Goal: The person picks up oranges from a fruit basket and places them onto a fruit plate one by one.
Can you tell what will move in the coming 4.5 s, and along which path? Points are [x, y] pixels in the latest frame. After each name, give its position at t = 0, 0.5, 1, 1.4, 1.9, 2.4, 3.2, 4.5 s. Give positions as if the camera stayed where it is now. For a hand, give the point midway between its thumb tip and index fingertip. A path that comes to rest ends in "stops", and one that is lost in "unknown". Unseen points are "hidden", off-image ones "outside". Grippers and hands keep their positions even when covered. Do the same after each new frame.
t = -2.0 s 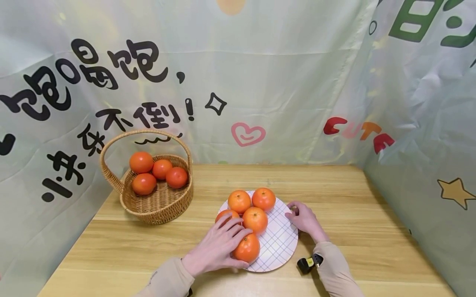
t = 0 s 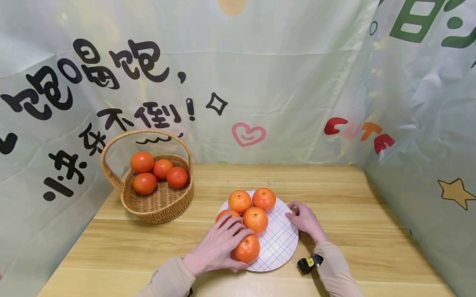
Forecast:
left hand: [255, 251] [255, 248] [214, 194] [187, 179] [181, 176] [183, 175] [183, 176] [181, 182]

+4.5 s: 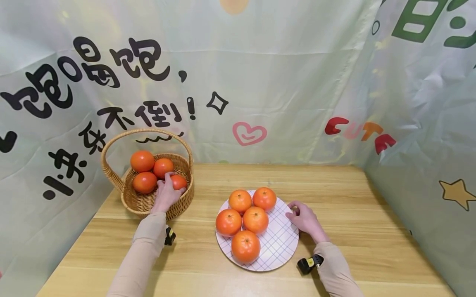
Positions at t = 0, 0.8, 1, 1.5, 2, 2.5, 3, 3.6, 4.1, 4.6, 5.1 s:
orange: [176, 185] [174, 183] [173, 182] [173, 178] [187, 177] [207, 183] [215, 186] [231, 195] [242, 203] [252, 210] [261, 221]
left hand: [181, 181] [180, 179] [177, 176] [176, 171] [193, 173] [215, 179] [223, 181] [241, 192] [254, 201] [264, 210] [270, 222]

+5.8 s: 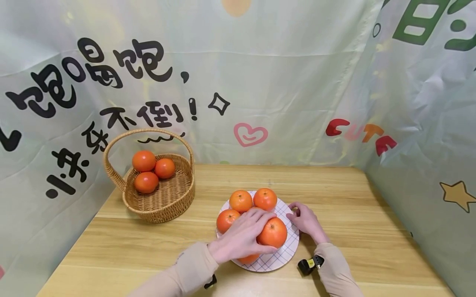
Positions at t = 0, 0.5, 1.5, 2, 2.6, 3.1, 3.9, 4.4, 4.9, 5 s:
orange: [272, 233] [276, 242] stops
left hand: [281, 234] [284, 243] [285, 249] [285, 249] [285, 248] [284, 248] [284, 248] [273, 223] [191, 176] [173, 177]

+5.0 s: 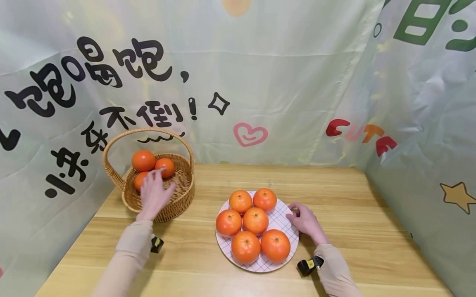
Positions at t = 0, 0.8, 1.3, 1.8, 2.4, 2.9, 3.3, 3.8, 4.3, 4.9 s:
orange: [144, 181] [148, 182] [149, 191] [149, 190] [153, 183] [165, 181] [187, 182] [209, 186] [227, 190] [244, 195]
left hand: [172, 177] [157, 184] [157, 191] [159, 189] [160, 178] [173, 179] [194, 183] [218, 186] [238, 189] [254, 194]

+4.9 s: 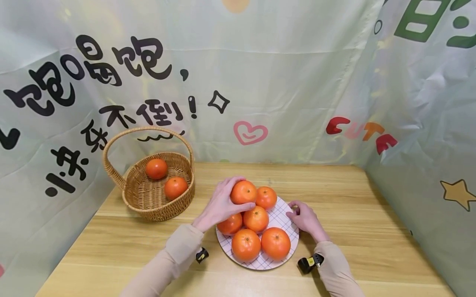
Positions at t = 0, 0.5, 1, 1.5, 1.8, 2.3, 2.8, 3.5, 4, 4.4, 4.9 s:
orange: [244, 194] [253, 196] [265, 198] [274, 201] [278, 201] [283, 205] [285, 210] [286, 215] [285, 216] stops
left hand: [254, 192] [264, 195] [276, 195] [284, 198] [289, 198] [293, 203] [295, 207] [294, 211] [295, 214] stops

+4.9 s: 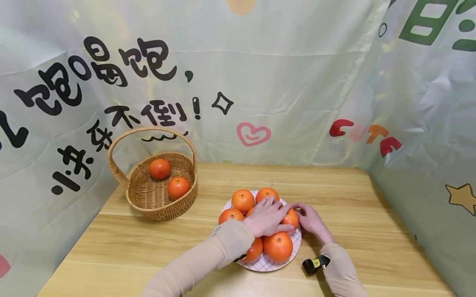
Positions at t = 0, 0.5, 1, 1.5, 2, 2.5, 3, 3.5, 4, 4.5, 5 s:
left hand: [298, 218] [297, 216] [296, 215] [281, 204] [227, 179] [188, 176] [185, 177] [184, 180] [184, 181] [184, 180] [183, 177]

